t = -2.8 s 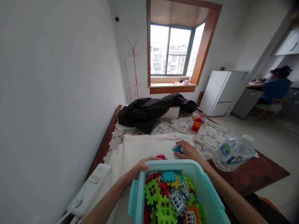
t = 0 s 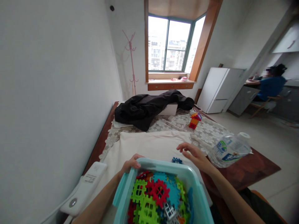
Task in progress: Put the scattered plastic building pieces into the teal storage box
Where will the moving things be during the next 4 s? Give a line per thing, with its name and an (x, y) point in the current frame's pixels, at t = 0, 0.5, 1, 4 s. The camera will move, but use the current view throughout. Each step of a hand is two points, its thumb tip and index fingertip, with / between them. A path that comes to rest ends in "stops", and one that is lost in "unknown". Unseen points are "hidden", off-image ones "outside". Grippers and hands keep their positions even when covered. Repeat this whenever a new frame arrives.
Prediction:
teal storage box: (161, 194) (158, 199) (162, 180) (156, 160)
dark blue building piece: (177, 161) (177, 156) (171, 173) hidden
left hand: (138, 167)/(142, 161) (138, 166)/(143, 162) (139, 156)/(142, 155) (131, 147)/(131, 143)
right hand: (183, 151)/(178, 149) (175, 161)/(174, 153) (171, 167)/(166, 157) (171, 138)/(161, 143)

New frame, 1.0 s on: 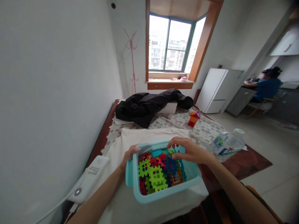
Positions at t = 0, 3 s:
teal storage box: (163, 171) (157, 153)
left hand: (141, 150)/(144, 148) (133, 140)/(133, 137)
right hand: (171, 159)/(167, 150) (172, 133)/(162, 138)

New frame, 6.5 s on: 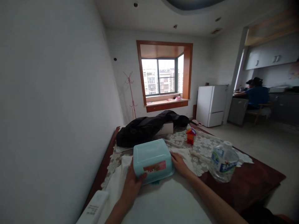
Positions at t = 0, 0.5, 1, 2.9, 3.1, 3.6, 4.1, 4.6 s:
teal storage box: (152, 161) (151, 158) (150, 156) (157, 183) (159, 204) (162, 200) (166, 210) (167, 208)
right hand: (170, 156)/(166, 153) (173, 151)/(167, 148) (176, 149)/(170, 150) (181, 167)/(176, 166) (187, 167)/(177, 169) (192, 163)/(184, 170) (167, 164)/(165, 155) (165, 168)/(164, 162)

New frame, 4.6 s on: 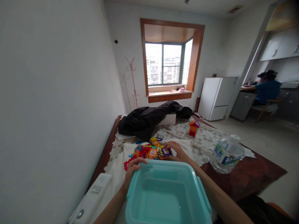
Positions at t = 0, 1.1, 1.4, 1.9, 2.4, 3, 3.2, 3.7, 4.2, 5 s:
purple and white window piece: (166, 151) (178, 208) stops
light blue square and gray window pieces: hidden hidden hidden (165, 149) (168, 144) (168, 147) (168, 147) (169, 165) (160, 212) (160, 212)
right hand: (166, 158)/(166, 151) (162, 160)/(159, 154) (162, 157)/(161, 152) (165, 153)/(162, 147) (167, 146)/(166, 142) (166, 151)/(165, 145) (167, 149)/(166, 145) (179, 154)/(169, 151) (168, 149)/(166, 144) (170, 148)/(170, 147)

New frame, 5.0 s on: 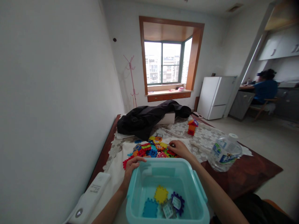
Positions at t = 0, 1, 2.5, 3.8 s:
yellow square piece: hidden (163, 144) (146, 199) (146, 199)
right hand: (169, 147)/(169, 146) (163, 146)/(163, 144) (160, 151)/(155, 147) (166, 148)/(165, 144)

